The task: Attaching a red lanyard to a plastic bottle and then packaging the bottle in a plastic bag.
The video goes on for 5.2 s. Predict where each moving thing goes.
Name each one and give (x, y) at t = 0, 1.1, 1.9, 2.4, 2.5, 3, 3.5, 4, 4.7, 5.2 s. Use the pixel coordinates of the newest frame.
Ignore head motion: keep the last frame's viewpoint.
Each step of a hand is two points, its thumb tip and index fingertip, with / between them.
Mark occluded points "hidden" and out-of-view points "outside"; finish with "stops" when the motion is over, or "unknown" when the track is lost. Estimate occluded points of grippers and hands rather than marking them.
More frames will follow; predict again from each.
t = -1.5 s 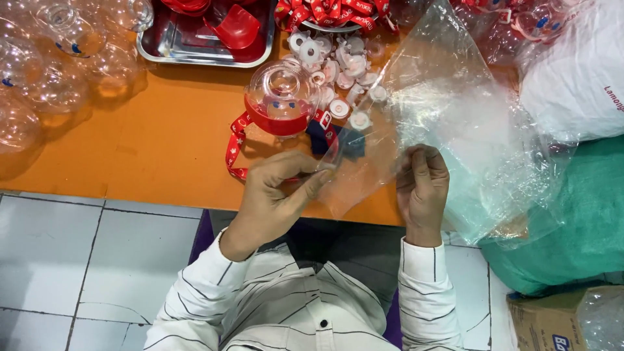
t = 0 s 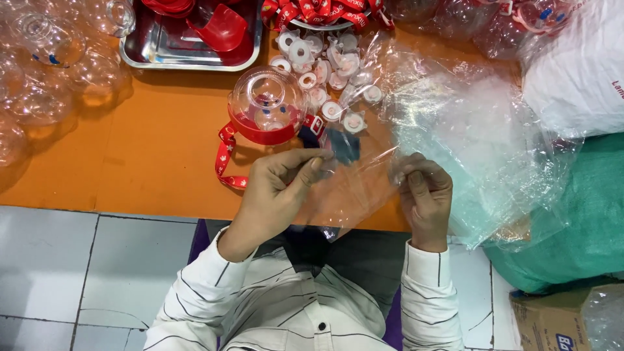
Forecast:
clear plastic bag: (375, 137) (409, 143) (367, 265) (338, 263) (341, 262) (322, 237) (307, 196) (266, 149) (252, 71) (217, 37)
left hand: (324, 161)/(335, 151) (304, 183)/(307, 184) (271, 174)/(270, 178) (269, 166)/(285, 166) (265, 165)/(283, 164) (231, 125)/(234, 116) (222, 106)/(219, 101) (221, 92)/(212, 85) (219, 81)/(214, 78) (241, 85)/(240, 82)
right hand: (413, 169)/(404, 171) (445, 171)/(449, 170) (344, 200)/(297, 168) (317, 162)/(309, 169) (315, 153)/(307, 161) (325, 119)/(322, 128) (294, 87)/(298, 98) (271, 60)/(279, 78) (277, 55)/(282, 64) (272, 64)/(262, 63)

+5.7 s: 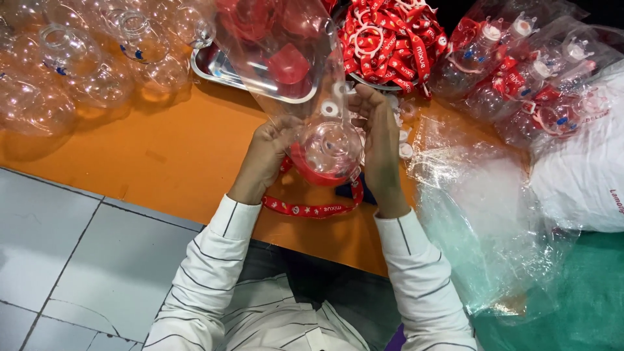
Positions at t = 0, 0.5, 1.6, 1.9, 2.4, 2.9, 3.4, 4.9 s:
clear plastic bag: (288, 68) (293, 65) (319, 68) (319, 72) (318, 83) (311, 83) (309, 78) (312, 99)
clear plastic bottle with red band: (328, 151) (325, 141) (322, 135) (322, 137) (318, 136) (315, 133) (311, 131) (321, 147)
left hand: (303, 129)/(301, 123) (282, 151)/(286, 105) (335, 172)/(310, 104) (335, 174)/(304, 98) (342, 178)/(292, 92) (335, 173)/(286, 92) (337, 162)/(281, 96) (338, 186)/(303, 116)
right hand: (383, 107)/(357, 88) (301, 169)/(347, 103) (315, 167)/(355, 119) (339, 165)/(353, 121) (354, 147)/(338, 141) (334, 161)/(357, 115) (348, 148)/(336, 127) (357, 131)/(347, 142)

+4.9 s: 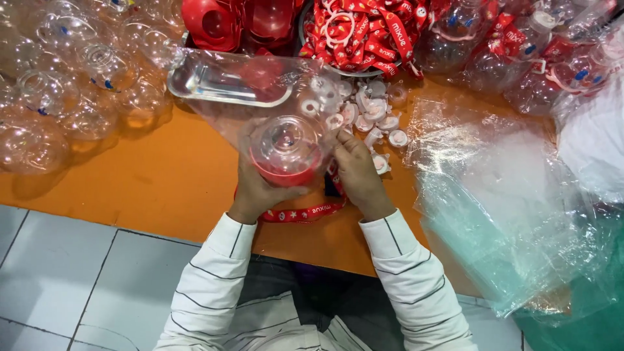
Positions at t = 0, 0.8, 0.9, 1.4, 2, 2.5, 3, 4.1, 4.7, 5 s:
clear plastic bag: (268, 102) (284, 100) (283, 111) (294, 129) (298, 101) (298, 95) (302, 98) (307, 121) (293, 138) (295, 139)
left hand: (311, 191)/(262, 122) (235, 120)/(270, 107) (255, 122)/(272, 109) (277, 133)/(287, 119) (283, 140)/(286, 124) (284, 140)/(283, 125) (234, 168)/(248, 167) (274, 188)/(272, 190) (230, 150)/(233, 146) (256, 139)/(272, 160)
right hand: (326, 128)/(317, 142) (327, 146)/(319, 152) (331, 137)/(319, 153) (312, 145)/(303, 137) (311, 141)/(302, 142) (317, 140)/(313, 149) (351, 133)/(343, 148) (315, 180)/(317, 191) (352, 152)/(350, 167) (333, 140)/(326, 148)

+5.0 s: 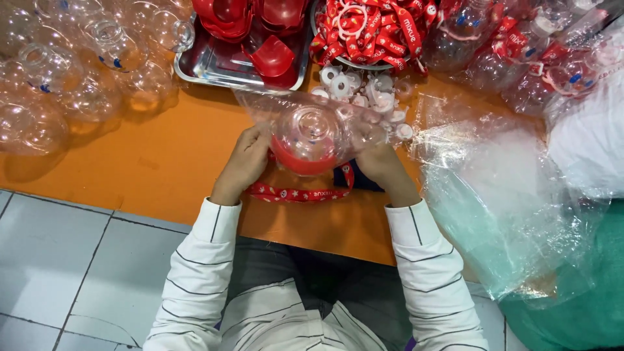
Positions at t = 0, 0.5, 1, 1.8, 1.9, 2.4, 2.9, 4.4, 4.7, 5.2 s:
clear plastic bag: (312, 125) (307, 113) (311, 110) (306, 123) (305, 122) (302, 123) (273, 112) (321, 174) (322, 146) (309, 131)
clear plastic bottle with red band: (308, 138) (307, 140) (306, 138) (306, 142) (305, 141) (303, 140) (280, 129) (315, 171) (320, 148) (310, 136)
red printed lanyard: (300, 195) (300, 195) (300, 195) (300, 195) (300, 195) (300, 195) (287, 199) (277, 202) (292, 200) (296, 199)
left hand: (275, 122)/(289, 144) (294, 129)/(294, 124) (297, 139)/(294, 129) (291, 139)/(282, 144) (287, 138)/(281, 145) (286, 146)/(281, 145) (283, 148)/(282, 148) (299, 140)/(280, 137) (287, 141)/(280, 134) (292, 138)/(283, 136)
right hand: (348, 127)/(340, 135) (324, 139)/(329, 132) (319, 141)/(316, 137) (344, 151)/(339, 147) (344, 155)/(345, 160) (331, 151)/(318, 147) (324, 160)/(319, 141) (335, 151)/(328, 157) (336, 158)/(331, 158) (336, 150)/(331, 150)

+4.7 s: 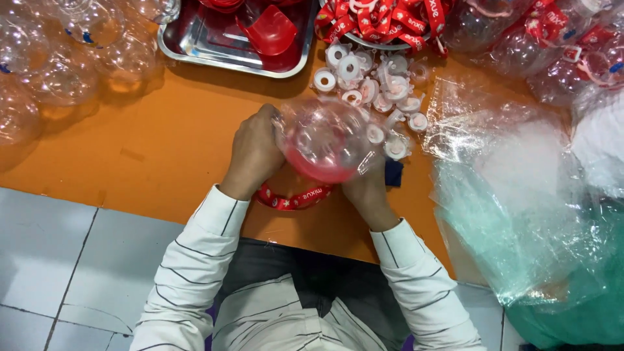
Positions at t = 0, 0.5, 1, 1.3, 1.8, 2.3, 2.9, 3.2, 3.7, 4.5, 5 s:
clear plastic bag: (327, 139) (313, 124) (314, 121) (315, 127) (328, 206) (319, 190) (317, 189) (314, 190) (322, 212) (370, 172) (365, 163)
clear plastic bottle with red band: (325, 142) (314, 130) (316, 127) (317, 132) (326, 206) (316, 190) (318, 189) (314, 190) (322, 212) (367, 180) (359, 170)
red printed lanyard: (293, 201) (298, 201) (297, 199) (296, 202) (331, 154) (333, 158) (339, 134) (326, 131) (313, 227) (348, 204) (342, 193)
left hand: (289, 135)/(280, 126) (294, 132)/(284, 128) (293, 134)/(280, 131) (297, 136)/(286, 128) (278, 128)/(287, 115) (302, 154)/(283, 120) (291, 157)/(297, 148) (287, 152)/(296, 149) (300, 128)/(292, 112) (345, 103)/(351, 96) (333, 116)/(344, 94)
right hand: (342, 153)/(336, 152) (343, 146)/(337, 145) (333, 146)/(331, 141) (332, 152)/(328, 154) (384, 170)/(370, 165) (374, 165)/(366, 171) (320, 95)/(328, 100) (303, 115)/(308, 87) (290, 261)/(268, 148) (358, 125)/(375, 66) (399, 113)/(374, 88)

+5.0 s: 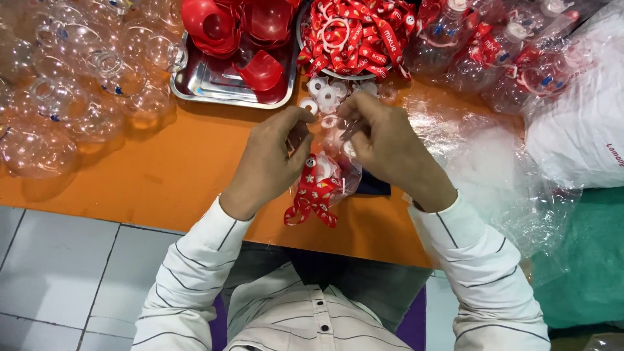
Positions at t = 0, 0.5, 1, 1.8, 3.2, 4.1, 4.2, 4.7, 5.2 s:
clear plastic bag: (333, 171) (320, 174) (321, 173) (314, 187) (327, 201) (323, 208) stops
clear plastic bottle with red band: (330, 176) (320, 177) (321, 176) (317, 186) (326, 201) (325, 208) stops
red printed lanyard: (314, 193) (321, 186) (321, 188) (321, 200) (376, 151) (370, 143) (368, 144) (360, 123) (354, 122)
left hand: (307, 138)/(314, 122) (299, 149)/(314, 138) (303, 171)/(293, 164) (305, 196)/(312, 163) (332, 172)/(337, 158) (326, 162)/(351, 124) (315, 151)/(341, 123) (326, 141)/(356, 110) (328, 115)/(356, 103)
right hand: (355, 133)/(335, 117) (343, 172)/(334, 152) (352, 187)/(356, 177) (349, 199)/(352, 194) (395, 119)/(387, 112) (384, 157)/(383, 113) (383, 160)/(384, 117) (393, 134)/(373, 119) (399, 141)/(378, 116)

